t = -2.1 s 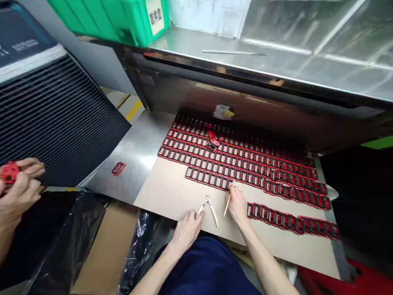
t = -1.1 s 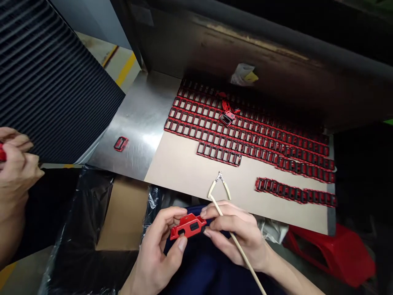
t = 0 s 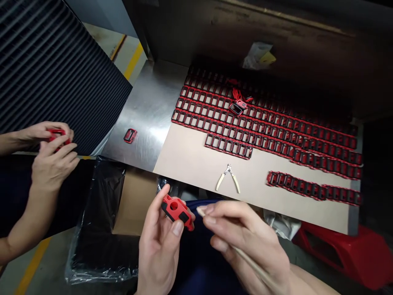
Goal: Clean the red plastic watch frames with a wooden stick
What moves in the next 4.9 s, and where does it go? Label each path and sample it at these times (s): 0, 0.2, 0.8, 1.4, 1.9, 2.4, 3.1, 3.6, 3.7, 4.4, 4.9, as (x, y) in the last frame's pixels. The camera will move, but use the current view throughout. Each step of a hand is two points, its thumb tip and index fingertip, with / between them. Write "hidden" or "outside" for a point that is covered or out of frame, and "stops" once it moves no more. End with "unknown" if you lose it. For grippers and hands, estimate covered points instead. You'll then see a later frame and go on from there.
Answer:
wooden stick: (243, 254) (284, 263) (290, 270) (300, 263) (287, 258) (285, 252) (285, 255) (282, 257) (283, 255) (296, 253) (304, 265)
red and black watch frame: (178, 211) (176, 216) (187, 218) (193, 213) (194, 212) (199, 209) (201, 211) (204, 212) (205, 213) (206, 212) (213, 219)
left hand: (180, 212)/(166, 187) (177, 220)/(161, 193) (189, 223)/(166, 195) (190, 218)/(173, 191) (195, 216)/(176, 194) (198, 213)/(179, 189) (200, 215)/(181, 189) (202, 218)/(187, 192) (204, 218)/(189, 192) (208, 217)/(191, 195) (211, 224)/(192, 199)
right hand: (214, 240)/(200, 222) (211, 241)/(208, 236) (217, 243)/(218, 243) (225, 239)/(227, 234) (224, 235)/(223, 232) (226, 230)/(224, 225) (228, 230)/(225, 227) (229, 231)/(228, 226) (232, 228)/(231, 225) (253, 234)/(243, 212) (244, 242)/(250, 239)

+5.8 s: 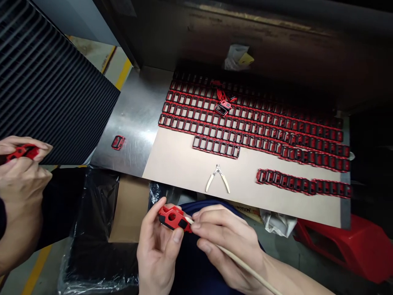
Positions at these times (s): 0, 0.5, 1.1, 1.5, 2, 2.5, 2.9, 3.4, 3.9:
wooden stick: (236, 259) (250, 257) (242, 246) (238, 238) (291, 235) (322, 242) (325, 233) (326, 227) (320, 228)
red and black watch frame: (174, 219) (177, 220) (178, 215) (192, 209) (216, 200) (228, 207) (232, 212) (240, 215) (244, 216)
left hand: (177, 224)/(162, 201) (180, 225)/(161, 202) (179, 220)/(165, 198) (196, 206)/(192, 206) (218, 192)/(212, 180) (243, 215)/(233, 196) (260, 221)/(239, 204) (251, 206)/(243, 203) (254, 202)/(247, 201)
right hand: (204, 240)/(192, 232) (202, 238)/(196, 233) (210, 223)/(201, 217) (214, 215)/(209, 217) (241, 207)/(251, 199) (269, 218)/(280, 211) (279, 221)/(268, 202) (288, 210)/(274, 207) (282, 211)/(272, 209)

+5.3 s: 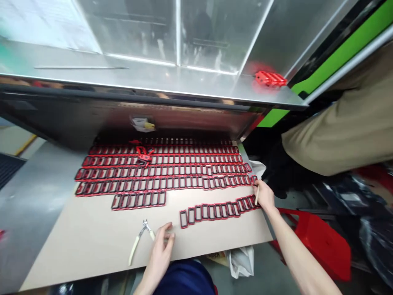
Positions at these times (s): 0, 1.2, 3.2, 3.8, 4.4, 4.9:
wooden stick: (257, 195) outside outside outside outside outside
red and black watch frame: (254, 181) outside outside outside outside outside
left hand: (174, 231)/(171, 226) (108, 293)/(123, 271) outside outside outside outside
right hand: (249, 179)/(252, 176) outside outside outside outside outside

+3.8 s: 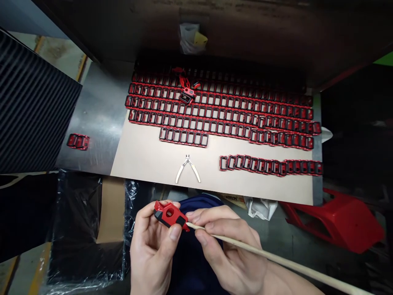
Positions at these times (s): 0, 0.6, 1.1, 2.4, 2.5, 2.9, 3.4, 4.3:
wooden stick: (270, 257) (268, 263) (261, 261) (249, 254) (251, 248) (253, 242) (252, 236) (339, 257)
red and black watch frame: (171, 216) (175, 218) (176, 214) (179, 209) (181, 208) (181, 207) (200, 214) (255, 224)
left hand: (175, 219)/(162, 207) (179, 222)/(160, 208) (178, 219)/(166, 206) (182, 213)/(173, 202) (183, 212)/(175, 203) (183, 211)/(176, 199) unknown
right hand: (198, 234)/(201, 232) (199, 235)/(200, 239) (199, 234)/(200, 238) (202, 227)/(197, 231) (201, 225)/(198, 227) (213, 222)/(209, 218) (224, 242)/(237, 217) (276, 231)/(279, 211)

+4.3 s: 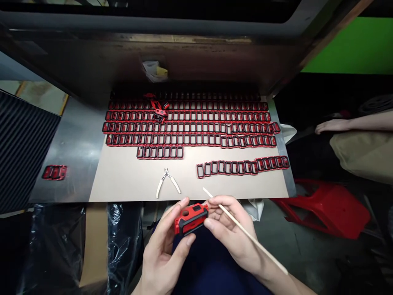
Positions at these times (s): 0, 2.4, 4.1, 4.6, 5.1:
wooden stick: (244, 230) (292, 204) (281, 181) (276, 149) (223, 229)
red and black watch frame: (192, 218) (283, 170) stops
red and black watch frame: (276, 128) (276, 128) (276, 128) (273, 140) (210, 204)
right hand: (205, 220)/(209, 203) (280, 189)/(287, 186) (261, 170)/(264, 165) (266, 140)/(270, 137) (212, 221)/(212, 225)

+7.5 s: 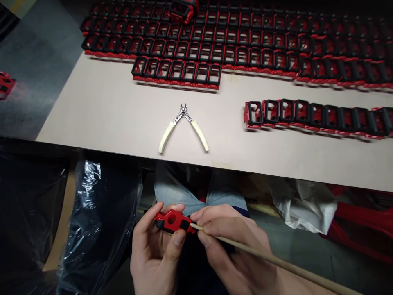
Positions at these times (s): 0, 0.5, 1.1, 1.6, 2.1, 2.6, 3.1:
wooden stick: (273, 260) (252, 258) (251, 259) (250, 257) (251, 257) (265, 257) (254, 255)
red and black watch frame: (176, 222) (181, 221) (184, 219) (184, 217) (183, 218) (185, 218) (186, 220)
left hand: (182, 220)/(161, 206) (186, 218)/(166, 204) (186, 217)/(169, 201) (185, 215)/(170, 199) (185, 216)/(171, 201) (185, 220)/(173, 201) (186, 222)/(171, 204)
right hand: (204, 238)/(199, 237) (204, 236)/(200, 236) (204, 237)/(199, 238) (206, 237)/(200, 238) (207, 238)/(202, 236) (208, 234)/(204, 233) (208, 228)/(203, 230)

